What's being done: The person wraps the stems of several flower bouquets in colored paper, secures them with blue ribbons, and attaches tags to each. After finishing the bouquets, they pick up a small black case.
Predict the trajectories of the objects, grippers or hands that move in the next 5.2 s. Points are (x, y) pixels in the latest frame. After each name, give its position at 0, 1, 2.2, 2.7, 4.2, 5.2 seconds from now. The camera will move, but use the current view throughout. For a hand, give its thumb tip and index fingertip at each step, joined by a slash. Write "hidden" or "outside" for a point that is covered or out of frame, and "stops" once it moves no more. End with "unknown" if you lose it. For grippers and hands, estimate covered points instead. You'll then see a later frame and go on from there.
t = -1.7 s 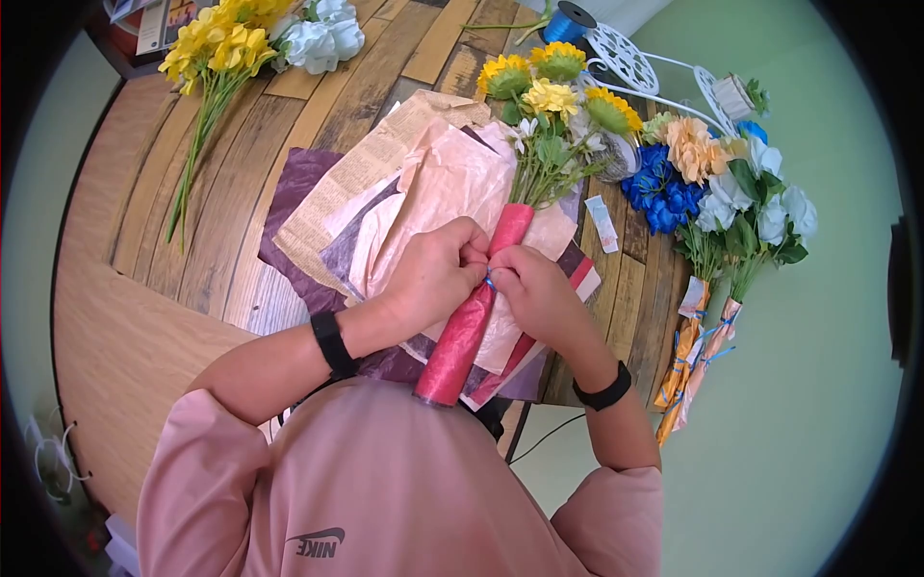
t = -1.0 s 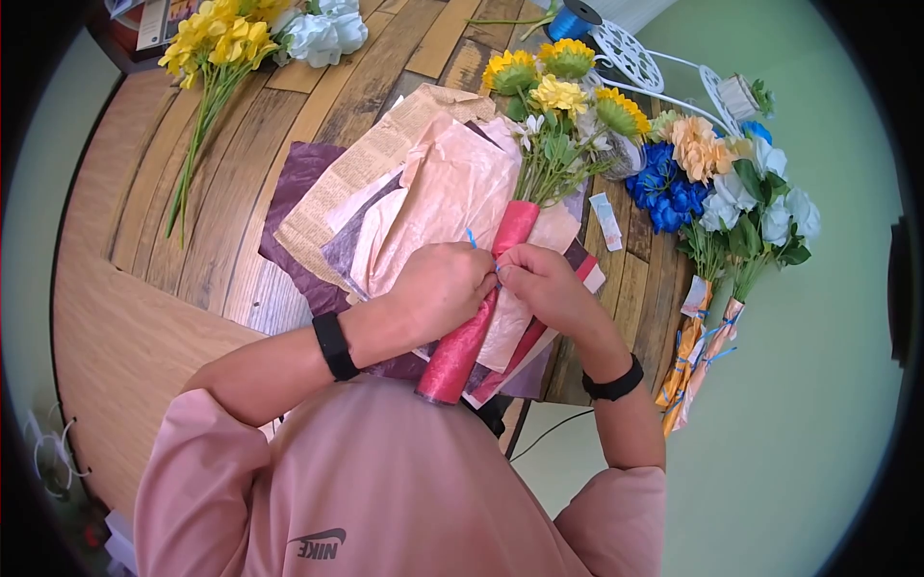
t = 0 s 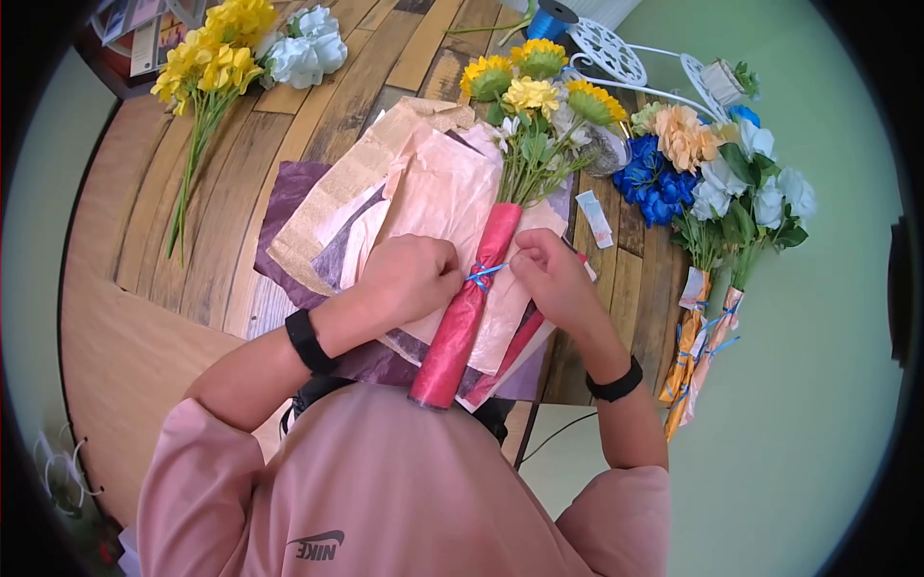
sunflower bouquet in red paper: (505, 213) (594, 116) (457, 161) (457, 165) (456, 165) (467, 153)
blue ribbon piece: (479, 276) (525, 220) (439, 239) (437, 241) (436, 245) (445, 245)
small pastel gift tag: (595, 219) hidden (596, 216) (595, 216) (576, 214) (459, 194)
left hand: (460, 282)/(443, 274) (438, 403)/(453, 382) (462, 211)/(461, 188) (462, 214)/(461, 192) (463, 214)/(466, 187) (461, 168)/(479, 181)
right hand: (519, 261)/(517, 248) (582, 130)/(579, 113) (602, 230)/(607, 234) (604, 235)/(611, 239) (590, 193)/(589, 192) (479, 174)/(483, 176)

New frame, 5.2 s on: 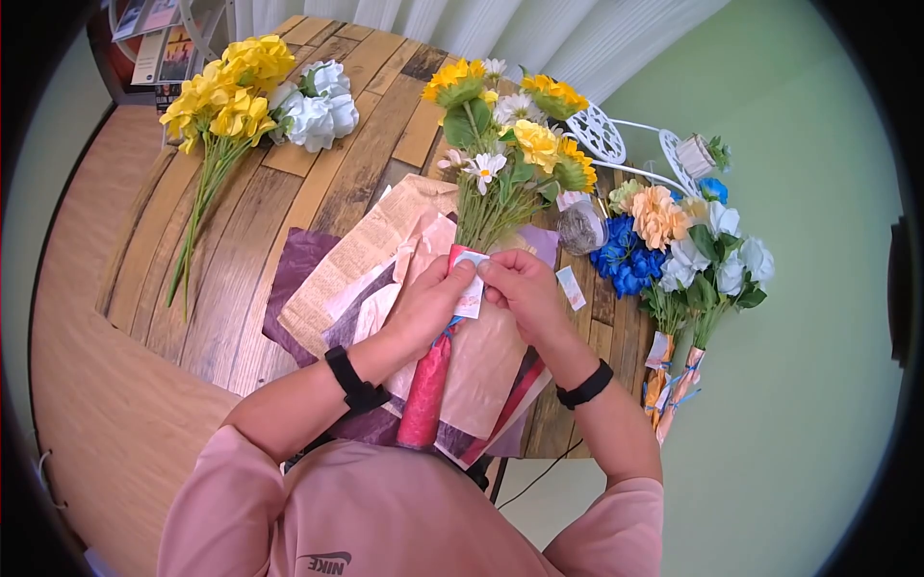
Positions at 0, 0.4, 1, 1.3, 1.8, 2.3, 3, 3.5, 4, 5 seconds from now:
right hand: (483, 265)/(484, 264) (519, 271)/(516, 279) (575, 387)/(576, 376) (567, 394)/(569, 382) (563, 414)/(569, 391) (538, 467)/(546, 443) (588, 384)/(589, 378) (515, 264)/(503, 257) (504, 246)/(494, 241) (491, 272)/(483, 265)

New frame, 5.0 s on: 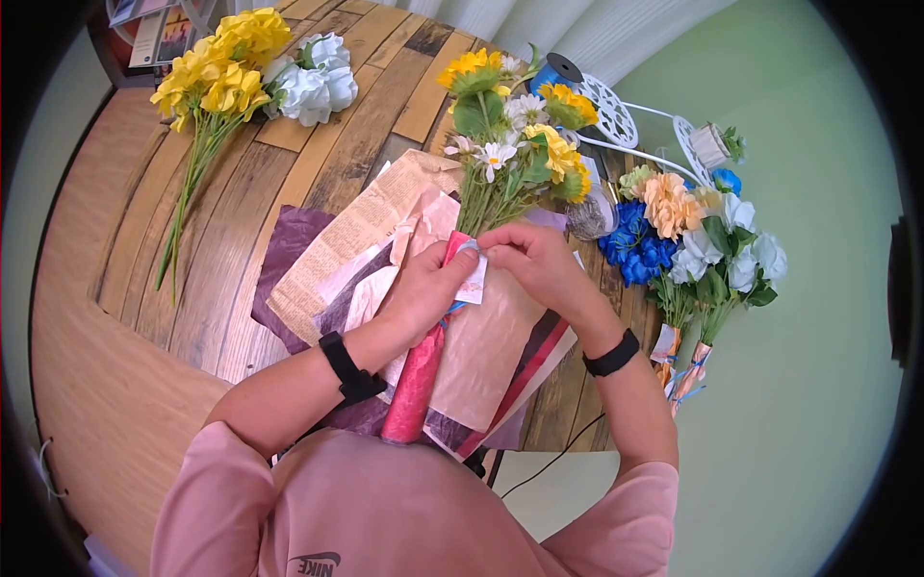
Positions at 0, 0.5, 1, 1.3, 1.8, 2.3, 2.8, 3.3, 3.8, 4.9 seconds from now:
right hand: (493, 254)/(485, 247) (499, 230)/(494, 221) (494, 229)/(490, 223) (492, 230)/(489, 223) (491, 228)/(487, 221) (492, 230)/(486, 225) (490, 231)/(489, 222) (488, 235)/(485, 228) (507, 239)/(502, 232) (501, 256)/(495, 244)

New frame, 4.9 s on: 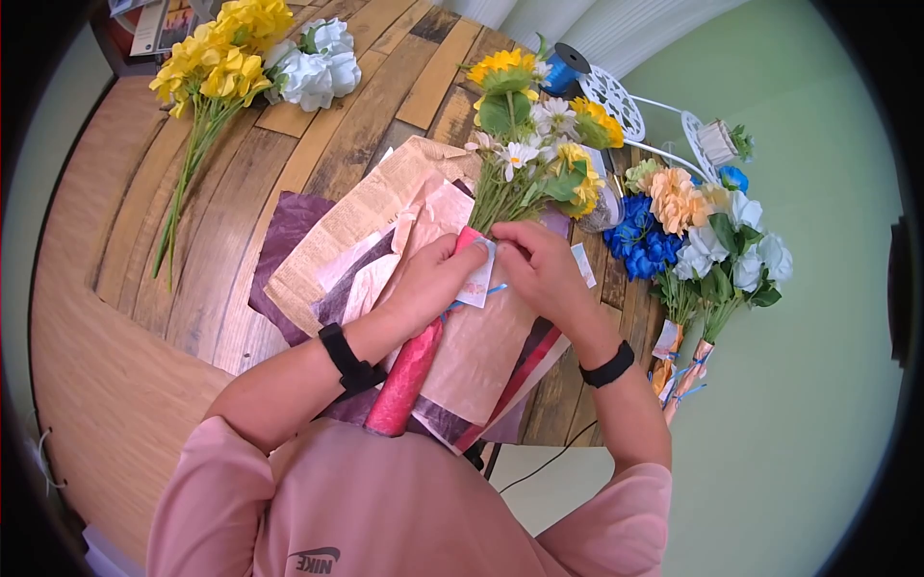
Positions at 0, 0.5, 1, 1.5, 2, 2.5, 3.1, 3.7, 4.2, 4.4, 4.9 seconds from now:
sunflower bouquet in red paper: (479, 225) (480, 227) (479, 225) (482, 224) (481, 225) (503, 195) (584, 200) (742, 363) (687, 348) (681, 340) (662, 311)
blue ribbon piece: (452, 306) (446, 308) (448, 307) (449, 309) (444, 309) (481, 297) (570, 321) (709, 425) (667, 406) (663, 398) (646, 373)
small pastel gift tag: (476, 274) (473, 271) (473, 268) (472, 275) (471, 274) (503, 235) (592, 251) (733, 396) (683, 377) (678, 368) (658, 340)
left hand: (483, 250)/(483, 258) (459, 231)/(476, 256) (468, 246)/(476, 261) (463, 242)/(472, 261) (468, 240)/(477, 258) (517, 237)/(513, 229) (580, 299)/(588, 267) (712, 425)/(729, 396) (681, 395)/(679, 377) (675, 384)/(669, 366) (610, 232)/(613, 192)
right hand: (505, 246)/(499, 233) (483, 275)/(483, 294) (484, 268)/(489, 279) (483, 254)/(495, 244) (493, 249)/(503, 230) (476, 316)/(479, 277) (562, 335)/(575, 292) (694, 431)/(710, 409) (656, 414)/(671, 395) (650, 406)/(667, 385) (638, 382)/(656, 362)

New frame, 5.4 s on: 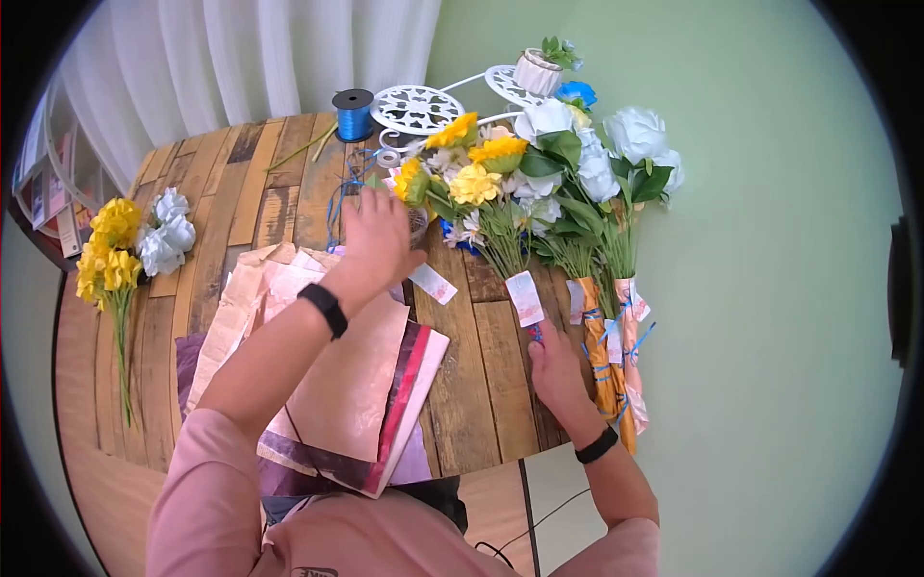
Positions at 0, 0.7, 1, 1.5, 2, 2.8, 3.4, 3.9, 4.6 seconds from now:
light pink wrapping paper sheet: (339, 368) (339, 368) (339, 368) (339, 368) (339, 368) (226, 404) (212, 387) (204, 379) (204, 386)
stack of colored wrapping papers: (339, 407) (339, 407) (339, 407) (339, 407) (339, 407) (258, 439) (243, 425) (236, 417) (231, 427)
left hand: (418, 255)/(397, 205) (507, 317)/(523, 269) (499, 315)/(517, 268) (451, 307)/(462, 263) (288, 417)/(298, 359) (254, 429)/(257, 400) (253, 427)/(251, 378) (225, 425)/(223, 370) (118, 340)/(119, 342)
right hand: (537, 347)/(544, 311) (536, 345)/(542, 312) (524, 355)/(537, 318) (530, 351)/(550, 308) (462, 389)/(463, 356) (402, 362)/(394, 326) (380, 342)/(379, 314) (343, 392)/(337, 354) (275, 405)/(267, 378)

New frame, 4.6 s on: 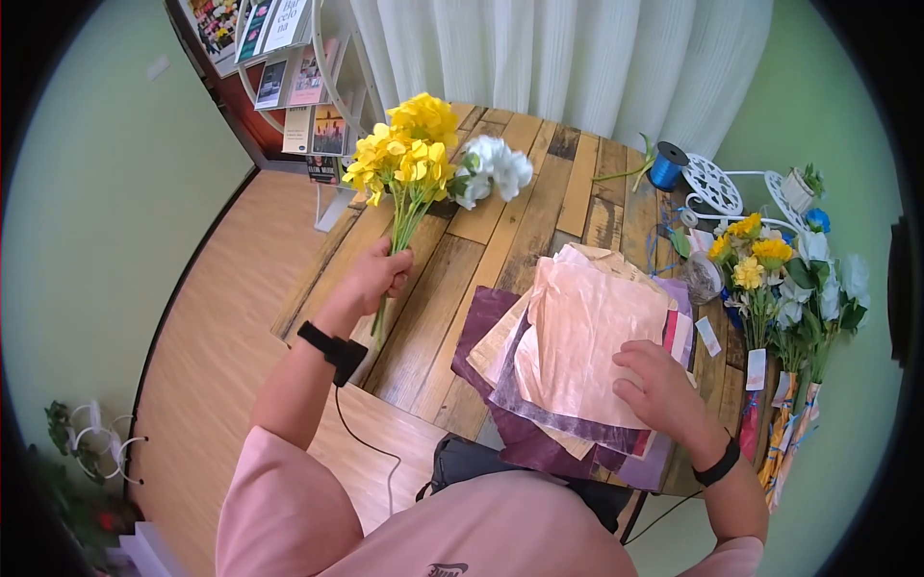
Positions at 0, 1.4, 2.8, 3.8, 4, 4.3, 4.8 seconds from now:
light pink wrapping paper sheet: (592, 340) (592, 340) (589, 348) (608, 366) (601, 352) (599, 355) (610, 361)
bunch of yellow and white flowers: (413, 195) (617, 226) (662, 220) (644, 233) (643, 234) (628, 237) (622, 239)
left hand: (410, 254)/(408, 257) (608, 314)/(609, 287) (552, 282)/(539, 270) (564, 314)/(566, 302) (556, 306)/(556, 290) (566, 318)/(574, 310) (586, 350)/(586, 341)
right hand: (622, 387)/(622, 362) (605, 279)/(603, 285) (648, 253)/(647, 269) (626, 267)/(627, 280) (622, 269)/(621, 279) (608, 268)/(606, 273) (606, 270)/(603, 274)

